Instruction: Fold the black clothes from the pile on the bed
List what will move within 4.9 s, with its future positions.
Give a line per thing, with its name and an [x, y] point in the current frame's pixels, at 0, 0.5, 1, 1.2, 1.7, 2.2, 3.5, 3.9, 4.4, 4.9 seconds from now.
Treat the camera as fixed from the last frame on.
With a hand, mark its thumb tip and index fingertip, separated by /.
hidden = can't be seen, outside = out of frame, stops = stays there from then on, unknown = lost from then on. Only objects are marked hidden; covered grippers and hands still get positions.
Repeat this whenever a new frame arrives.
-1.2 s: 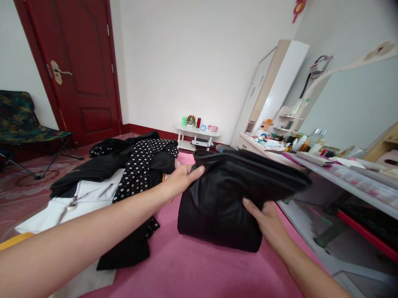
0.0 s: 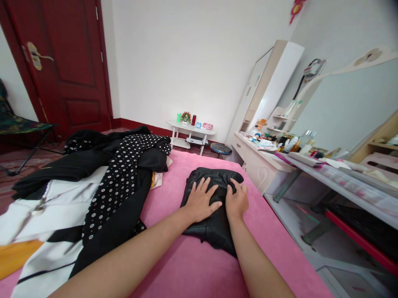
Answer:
black garment with leather-look panel: [213, 207] [212, 204] [232, 143] [220, 168] [214, 186] [213, 185] [206, 182] [213, 180] [228, 167] [230, 168]
left hand: [221, 202]/[217, 187] [204, 184]/[195, 172] [206, 146]/[200, 124] [195, 174]/[203, 167] [186, 193]/[198, 189] [186, 192]/[196, 188] [204, 205]/[216, 204] [189, 191]/[195, 190] [193, 192]/[195, 190] [194, 195]/[195, 191]
right hand: [230, 186]/[230, 180] [231, 188]/[238, 188] [252, 151]/[258, 144] [242, 180]/[240, 173] [245, 196]/[243, 190] [236, 194]/[236, 192] unknown

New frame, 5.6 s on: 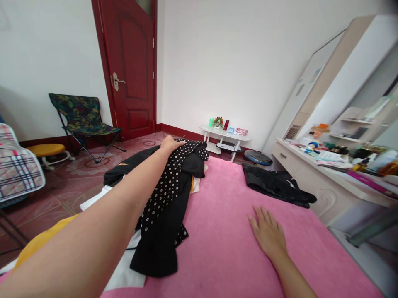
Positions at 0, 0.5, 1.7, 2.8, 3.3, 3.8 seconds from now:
black dress with polka-dot sleeves: [169, 175] [169, 174] [194, 211] hidden hidden [290, 249]
left hand: [184, 142]/[173, 139] [175, 140]/[175, 140] [202, 272]/[210, 229] unknown
right hand: [252, 218]/[257, 208] [252, 218]/[257, 209] [276, 238]/[268, 229] unknown

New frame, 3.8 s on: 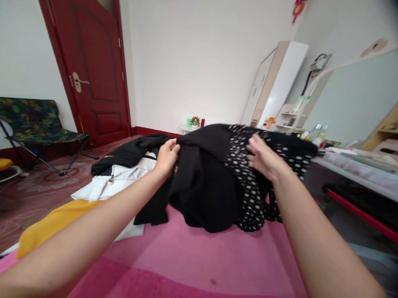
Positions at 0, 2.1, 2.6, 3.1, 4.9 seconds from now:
black dress with polka-dot sleeves: [224, 175] [194, 239] [212, 238] [209, 217] [207, 227]
left hand: [179, 153]/[180, 145] [137, 152]/[140, 154] [205, 227]/[211, 198] [190, 157]/[186, 156] [195, 224]/[199, 221]
right hand: [250, 147]/[246, 143] [262, 294]/[245, 279] [237, 186]/[241, 176] [256, 172]/[261, 177] [277, 222]/[270, 217]

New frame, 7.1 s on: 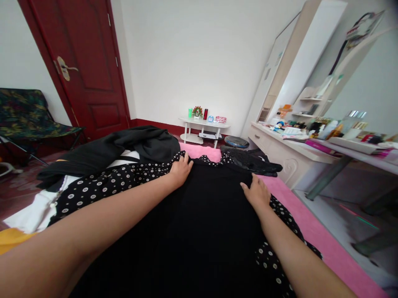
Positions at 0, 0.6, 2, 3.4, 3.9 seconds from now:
black dress with polka-dot sleeves: [199, 232] [202, 232] [214, 234] [220, 229] [220, 229]
left hand: [186, 169]/[193, 162] [190, 162]/[194, 159] [194, 180]/[195, 174] unknown
right hand: [245, 183]/[253, 175] [252, 181]/[249, 175] [235, 197]/[239, 188] unknown

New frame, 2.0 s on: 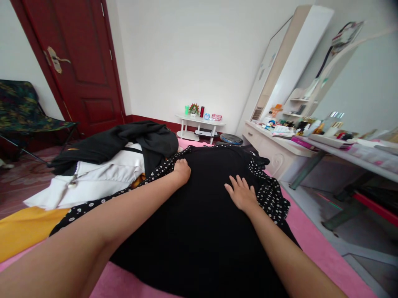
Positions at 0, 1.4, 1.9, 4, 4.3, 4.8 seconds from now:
black dress with polka-dot sleeves: [208, 215] [214, 211] [214, 211] [213, 219] [212, 230] [209, 232]

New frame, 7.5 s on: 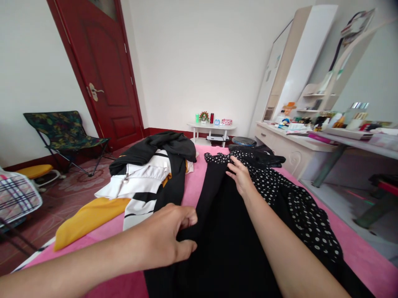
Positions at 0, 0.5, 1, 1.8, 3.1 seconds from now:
black dress with polka-dot sleeves: [239, 230] [250, 222] [247, 221] [260, 213] [254, 214]
left hand: [195, 246]/[189, 235] outside/[256, 286] [228, 180]/[222, 172] [232, 184]/[229, 174] [235, 184]/[231, 174]
right hand: [228, 164]/[230, 157] [239, 170]/[243, 165] [262, 171]/[263, 165] [266, 161]/[267, 162] [222, 161]/[221, 159]

